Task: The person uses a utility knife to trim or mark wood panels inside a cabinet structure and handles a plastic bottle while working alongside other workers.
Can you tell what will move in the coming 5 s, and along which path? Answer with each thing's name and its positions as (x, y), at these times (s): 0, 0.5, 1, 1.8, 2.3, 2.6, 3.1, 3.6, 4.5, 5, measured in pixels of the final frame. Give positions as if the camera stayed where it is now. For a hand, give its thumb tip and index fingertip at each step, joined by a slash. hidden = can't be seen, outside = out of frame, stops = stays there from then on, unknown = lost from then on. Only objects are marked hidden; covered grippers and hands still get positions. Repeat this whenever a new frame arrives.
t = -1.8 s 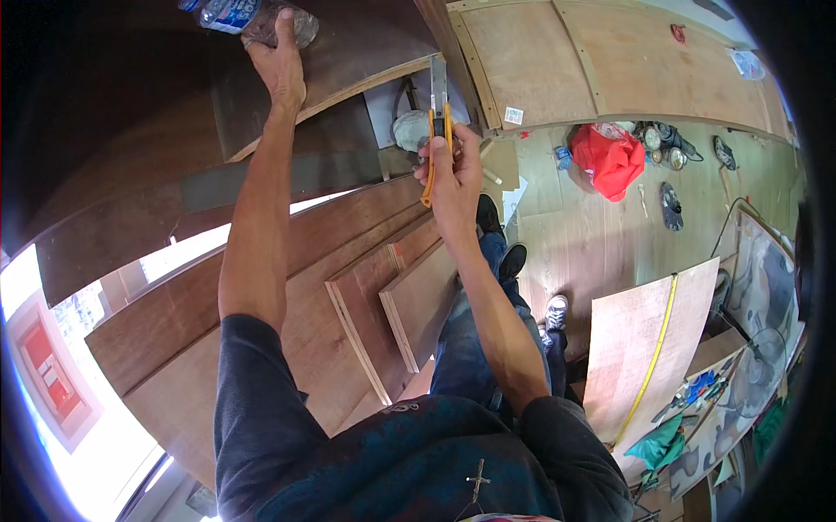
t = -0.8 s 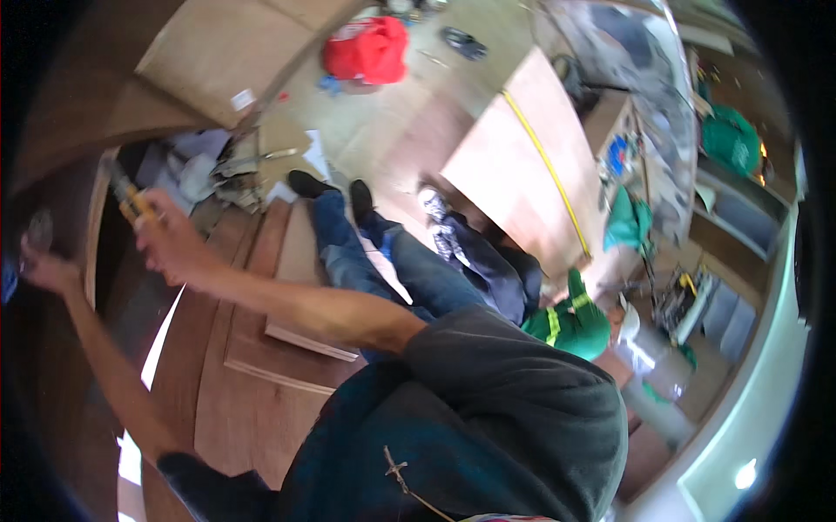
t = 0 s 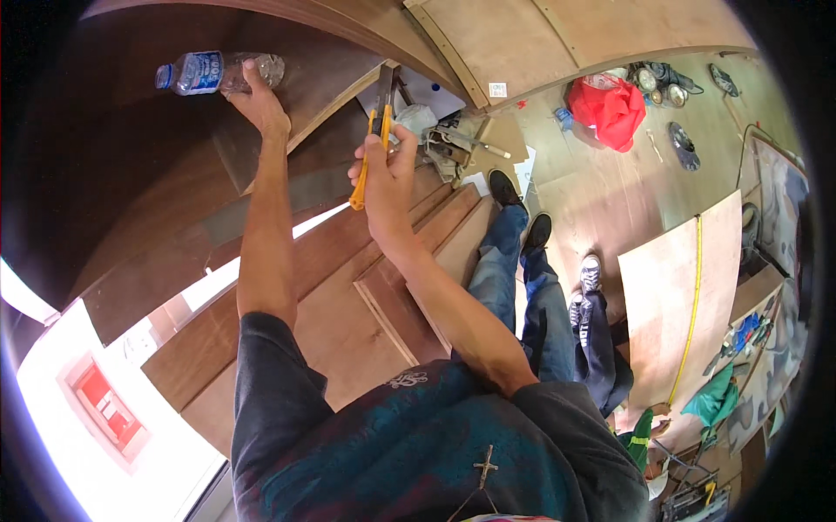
yellow utility knife: (378, 133) (396, 152) (422, 163) (281, 179) (279, 181) stops
clear plastic bottle with blue label: (222, 73) (226, 75) (246, 42) (229, 70) stops
left hand: (251, 62)/(229, 69) (256, 64)/(235, 71) (292, 39)/(263, 49) (287, 197)/(292, 178) (287, 195)/(291, 178) stops
right hand: (373, 135)/(383, 128) (389, 152)/(400, 139) (417, 164)/(419, 157) (298, 187)/(287, 165) (295, 192)/(281, 168) stops

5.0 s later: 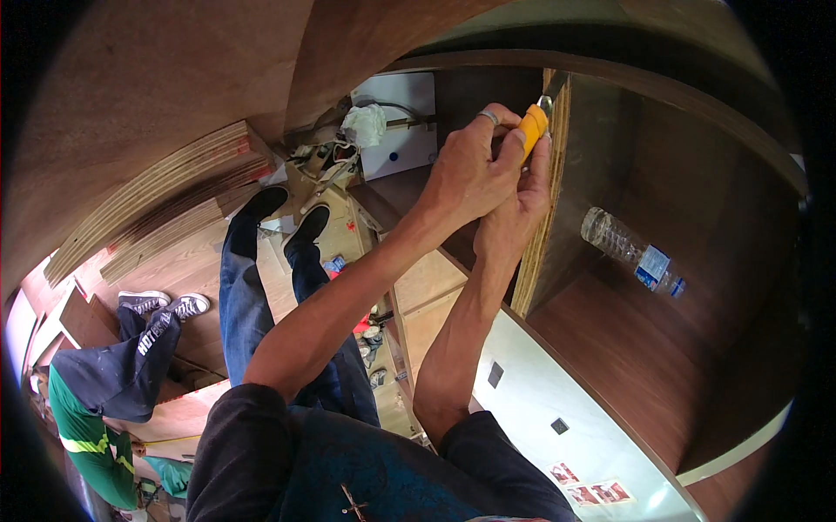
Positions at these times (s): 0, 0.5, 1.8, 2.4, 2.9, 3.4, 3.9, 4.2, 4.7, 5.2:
yellow utility knife: (533, 125) (535, 126) (520, 128) (489, 101) (489, 95) (519, 91) (525, 94) (522, 101) hidden hidden
left hand: (518, 134)/(517, 132) (520, 136)/(518, 131) (510, 123)/(510, 123) (555, 106)/(547, 50) unknown
right hand: (501, 147)/(532, 125) (499, 147)/(531, 128) (508, 137)/(522, 119) (476, 108)/(489, 88) (476, 99)/(491, 84) (504, 103)/(512, 76) (518, 93)/(526, 65) (515, 102)/(525, 75) unknown

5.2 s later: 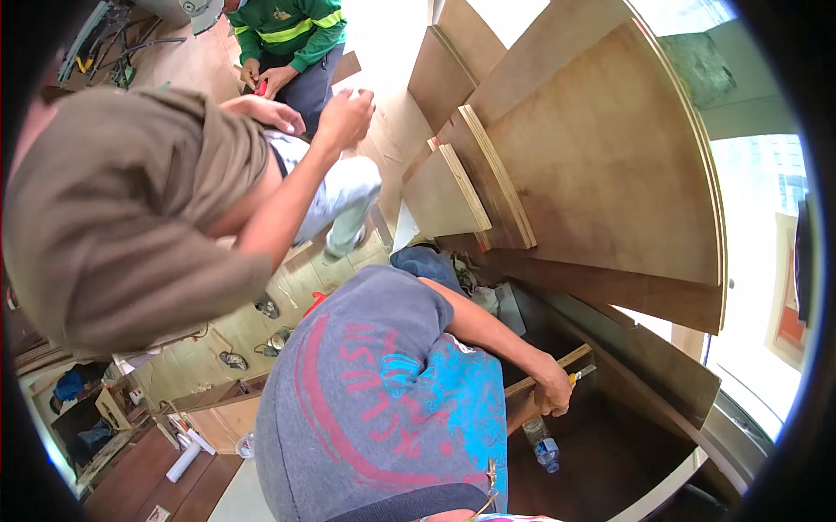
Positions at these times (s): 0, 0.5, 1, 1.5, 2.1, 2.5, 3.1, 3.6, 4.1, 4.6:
yellow utility knife: hidden hidden hidden hidden hidden (506, 387) (521, 378) (534, 366) (561, 342) (561, 348)
left hand: (546, 398)/(562, 392) (536, 353)/(562, 350) (546, 353)/(569, 353) (521, 361)/(543, 362) (483, 403)/(499, 403) (443, 445)/(452, 444) (535, 371)/(535, 362) (534, 366)/(532, 358) (565, 344)/(560, 339) (567, 350)/(557, 346)

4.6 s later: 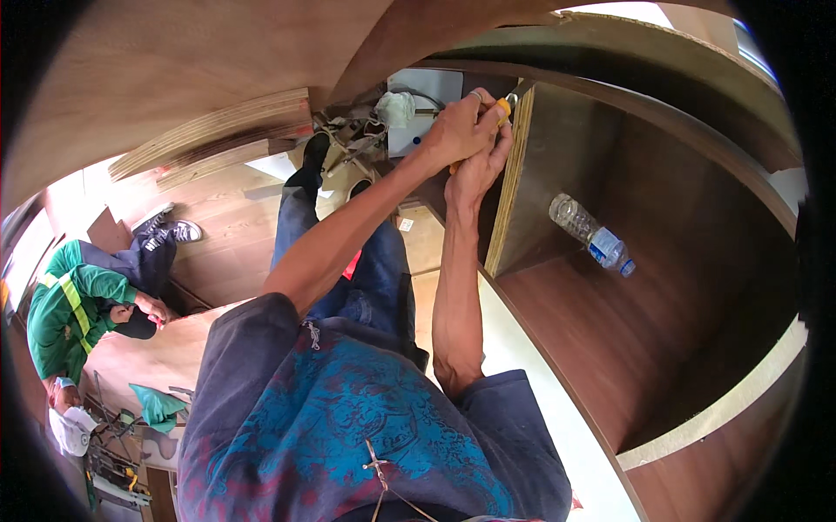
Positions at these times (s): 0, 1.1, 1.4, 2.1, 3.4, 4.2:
yellow utility knife: (496, 115) (504, 121) (500, 118) (499, 120) (508, 117) (521, 118)
left hand: (504, 112)/(490, 113) (508, 119)/(497, 120) (505, 118)/(492, 119) (504, 117)/(493, 119) (513, 118)/(500, 120) (526, 127)/(512, 118)
right hand: (492, 126)/(500, 114) (497, 134)/(505, 122) (492, 132)/(500, 118) (493, 135)/(498, 120) (501, 129)/(508, 116) (515, 129)/(519, 116)

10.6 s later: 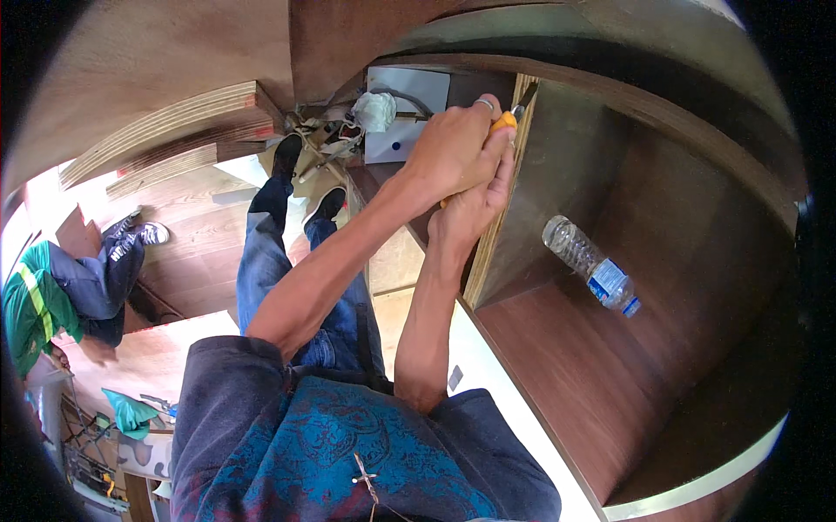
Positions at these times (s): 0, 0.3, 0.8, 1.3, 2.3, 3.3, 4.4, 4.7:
yellow utility knife: (502, 128) (512, 130) (509, 119) (513, 98) (506, 120) (481, 145) stops
left hand: (510, 131)/(489, 123) (518, 133)/(498, 127) (514, 122)/(495, 116) (530, 131)/(509, 117) (515, 124)/(494, 120) (512, 125)/(487, 117) (506, 128)/(483, 132) (510, 125)/(490, 129)
right hand: (493, 145)/(499, 125) (511, 148)/(506, 126) (501, 138)/(507, 122) (518, 155)/(511, 131) (500, 139)/(505, 123) (489, 139)/(498, 122) (485, 146)/(496, 125) (491, 141)/(500, 119)

